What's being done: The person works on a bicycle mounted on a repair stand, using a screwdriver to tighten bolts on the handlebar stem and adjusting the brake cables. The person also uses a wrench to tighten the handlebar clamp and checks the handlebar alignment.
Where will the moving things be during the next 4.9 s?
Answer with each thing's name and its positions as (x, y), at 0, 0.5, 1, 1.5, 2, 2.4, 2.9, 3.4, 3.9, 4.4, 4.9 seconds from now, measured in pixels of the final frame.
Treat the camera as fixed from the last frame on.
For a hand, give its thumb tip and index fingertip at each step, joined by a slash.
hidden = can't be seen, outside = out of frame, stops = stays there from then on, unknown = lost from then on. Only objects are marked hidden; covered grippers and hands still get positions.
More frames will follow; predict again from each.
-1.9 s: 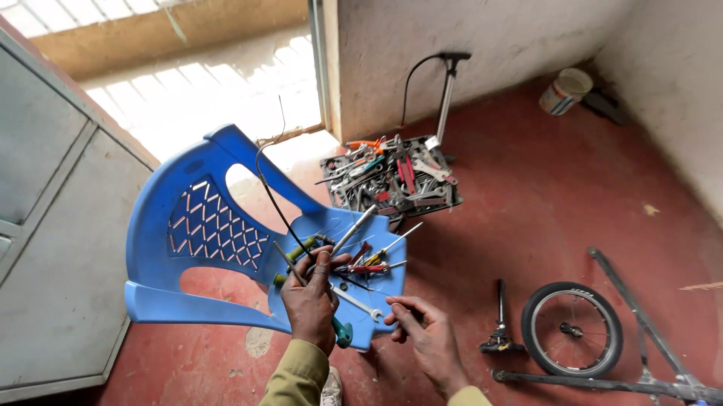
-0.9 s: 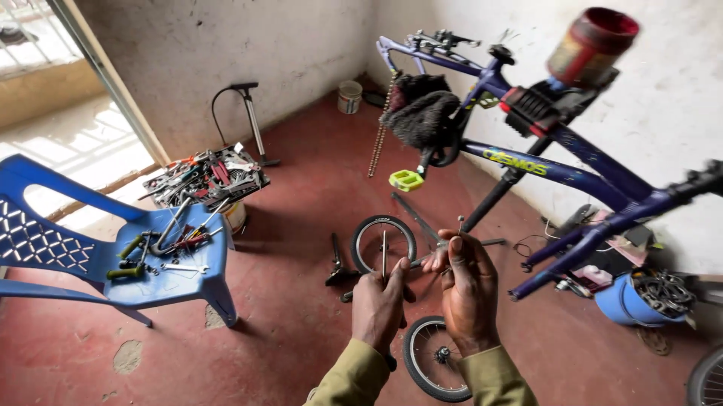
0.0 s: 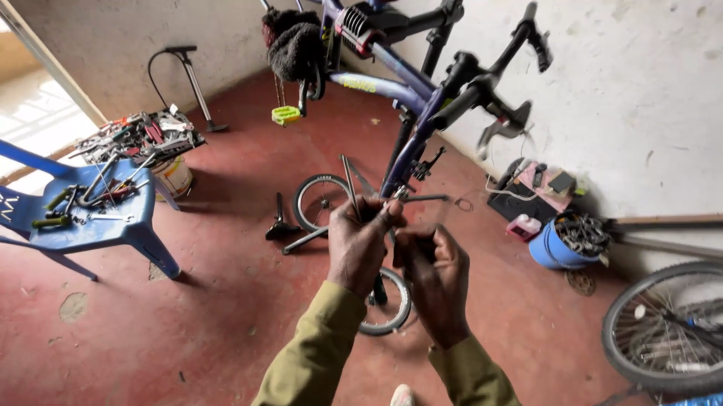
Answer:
black brake cable: (398, 231) (510, 252) (509, 246) (482, 203) (557, 272) (576, 250) (559, 232) (494, 183) (552, 235) (554, 240) (549, 247)
teal-handled hex screwdriver: (363, 226) (456, 211) (467, 206) (434, 201) (456, 207) (471, 207) (478, 194) (464, 194) (471, 205) (465, 205) (464, 198)
left hand: (399, 200)/(395, 206) (492, 181)/(483, 186) (499, 174)/(496, 185) (468, 182)/(464, 185) (467, 179)/(477, 184) (476, 177)/(487, 178) (509, 149)/(492, 161) (476, 161)/(475, 195) (476, 165)/(482, 187) (487, 167)/(477, 179) (480, 162)/(474, 172)
right hand: (401, 231)/(397, 239) (507, 214)/(489, 217) (511, 210)/(488, 211) (495, 208)/(479, 199) (507, 203)/(479, 199) (520, 194)/(498, 196) (522, 176)/(502, 190) (506, 203)/(501, 199) (520, 184)/(497, 193) (503, 196)/(487, 203) (509, 187)/(488, 190)

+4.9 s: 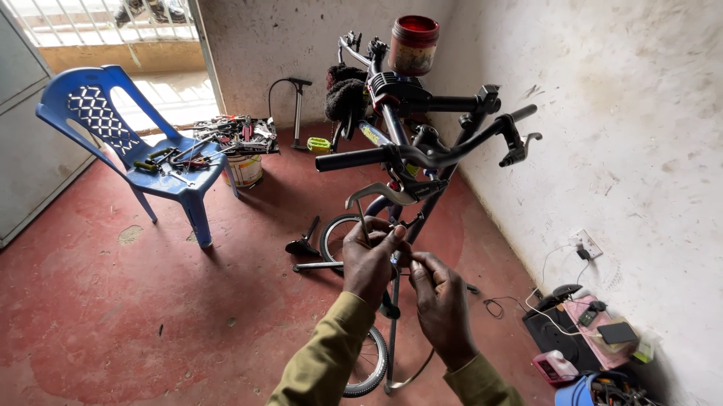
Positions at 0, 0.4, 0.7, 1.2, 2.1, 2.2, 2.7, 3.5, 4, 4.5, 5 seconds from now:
black brake cable: (433, 344) (409, 280) (413, 333) (409, 272) (429, 316) (430, 314) (435, 338) (452, 309) (398, 308) (362, 293) (371, 294)
teal-handled hex screwdriver: (372, 255) (371, 255) (368, 250) (378, 251) (373, 244) (372, 240) (376, 241) (309, 193) (298, 184) (292, 181) (290, 179)
left hand: (403, 228)/(392, 234) (397, 221)/(403, 227) (390, 216)/(403, 224) (408, 224)/(417, 228) (407, 211)/(414, 218) (408, 208)/(411, 212) (412, 206)/(417, 224) (365, 157)/(342, 140) (346, 143)/(334, 131) (340, 139)/(330, 126) (337, 137)/(328, 124)
right hand: (413, 261)/(398, 257) (401, 257)/(386, 264) (403, 257)/(385, 252) (411, 258)/(396, 260) (422, 256)/(411, 239) (424, 254)/(415, 237) (424, 258)/(407, 252) (432, 231)/(419, 216) (391, 213)/(370, 219) (385, 209)/(369, 209) (380, 207)/(359, 208)

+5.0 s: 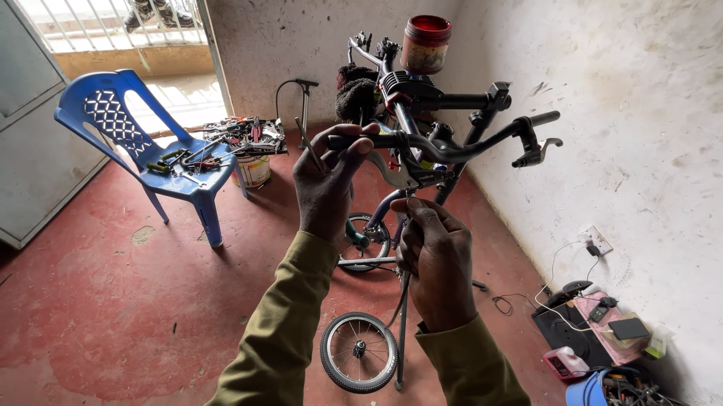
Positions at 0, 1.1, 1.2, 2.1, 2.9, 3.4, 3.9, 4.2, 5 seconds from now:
black brake cable: (404, 288) (408, 276) (407, 273) (419, 279) (429, 272) (434, 277) (437, 285) (419, 286) (435, 310)
teal-handled hex screwdriver: (325, 178) (329, 177) (329, 175) (331, 182) (355, 207) (353, 200) (349, 181) (342, 180) (339, 261)
left hand: (371, 137)/(362, 125) (365, 130)/(360, 121) (370, 132)/(362, 122) (364, 138)/(356, 125) (400, 168)/(400, 173) (362, 152)/(377, 154) (352, 129)/(368, 134) (354, 126)/(369, 130) (389, 237)/(392, 239)
right hand: (412, 204)/(391, 205) (413, 192)/(408, 192) (412, 193)/(407, 191) (415, 187)/(414, 186) (421, 187)/(408, 198) (417, 189)/(412, 185) (413, 182)/(408, 188) (404, 199)/(398, 208) (403, 242)/(394, 241)

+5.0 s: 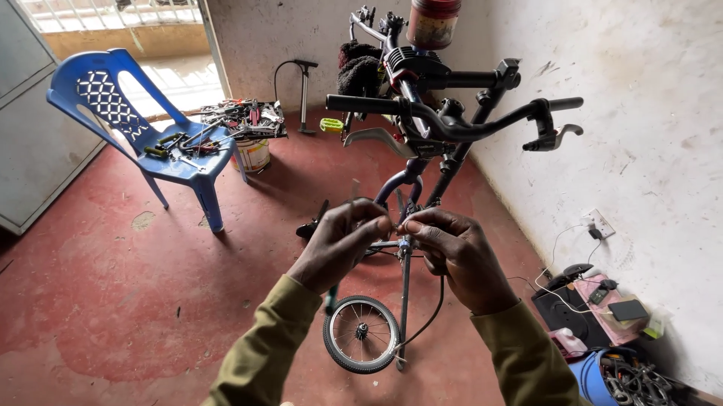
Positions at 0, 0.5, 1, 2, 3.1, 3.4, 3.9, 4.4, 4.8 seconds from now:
black brake cable: (442, 291) (443, 294) (437, 286) (436, 292) (481, 301) (497, 264) (492, 256) (470, 257) (448, 281)
teal-handled hex screwdriver: (343, 242) (361, 268) (368, 267) (371, 275) (351, 251) (303, 180) (301, 149) stops
left hand: (395, 217)/(397, 220) (389, 236)/(382, 252) (388, 247)/(391, 261) (396, 249)/(389, 273) (397, 211)/(402, 215) (377, 157)/(291, 102) (364, 122)/(345, 88) stops
right hand: (409, 222)/(400, 221) (404, 231)/(403, 240) (405, 243)/(400, 250) (407, 243)/(403, 253) (428, 238)/(425, 228) (474, 192)/(474, 186) (463, 172)/(469, 172) (448, 173)/(453, 178) (443, 178)/(445, 192)

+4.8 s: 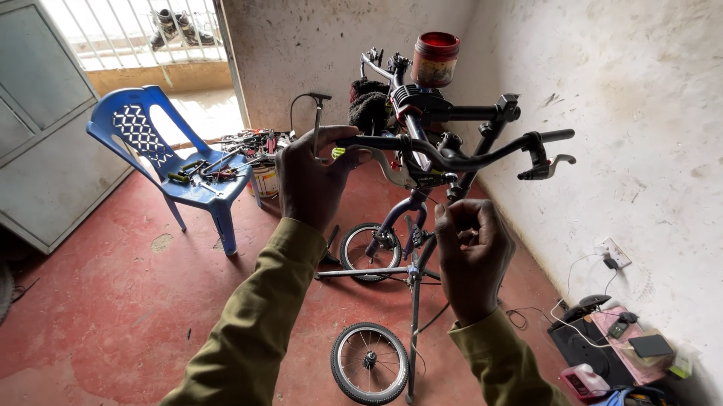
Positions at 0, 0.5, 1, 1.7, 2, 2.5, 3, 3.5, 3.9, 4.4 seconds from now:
black brake cable: (450, 302) (465, 325) (451, 350) (412, 325) (427, 302) (408, 309) (434, 319) (485, 271) (497, 240) (499, 211)
teal-handled hex screwdriver: (313, 175) (323, 187) (329, 193) (336, 192) (337, 192) (336, 194) (334, 193) (331, 189) (335, 187) (348, 198)
black bicycle handlebar with brake levers: (458, 164) (472, 167) (476, 169) (468, 168) (468, 168) (470, 169) (468, 169) (469, 168) (472, 167) (475, 164)
left hand: (370, 153)/(356, 131) (381, 167)/(363, 146) (383, 172)/(367, 151) (391, 178)/(372, 156) (392, 178)/(372, 157) (391, 178)/(371, 157) (390, 179)/(372, 158) (390, 175)/(372, 153) (392, 177)/(375, 154) (390, 182)/(369, 150)
right hand: (444, 205)/(446, 218) (450, 227)/(456, 240) (444, 234)/(449, 246) (441, 229)/(430, 221) (435, 216)/(423, 217) (430, 217)/(419, 214) (442, 216)/(433, 213) (464, 203)/(464, 209) (473, 193)/(483, 200) (484, 181)/(478, 175)

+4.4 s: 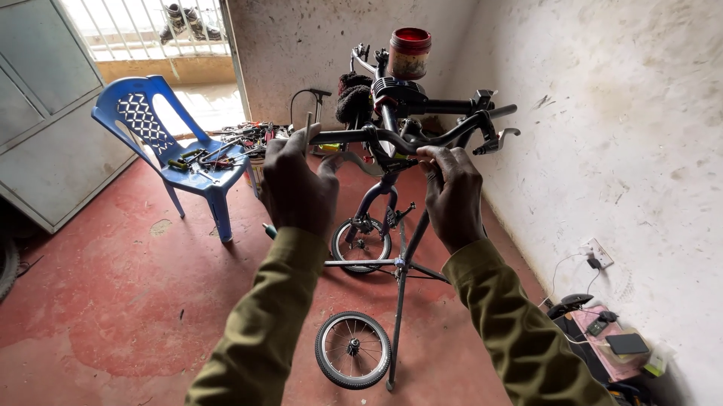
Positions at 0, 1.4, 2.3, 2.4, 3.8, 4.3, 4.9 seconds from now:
black brake cable: (435, 186) (445, 194) (443, 194) (443, 193) (450, 191) (454, 206) (442, 214)
teal-handled hex screwdriver: (298, 169) (363, 174) (368, 186) (367, 187) (361, 175) (349, 172) (344, 168)
left hand: (337, 156)/(317, 127) (393, 162)/(399, 153) (398, 167)/(405, 157) (396, 163)/(403, 151) (386, 163)/(388, 153) (373, 159)/(383, 137) (376, 158)/(377, 134)
right hand: (422, 159)/(417, 153) (406, 160)/(402, 156) (401, 158)/(399, 167) (402, 157)/(399, 167) (396, 153)/(395, 164) (392, 152)/(390, 159) (392, 146)/(389, 153)

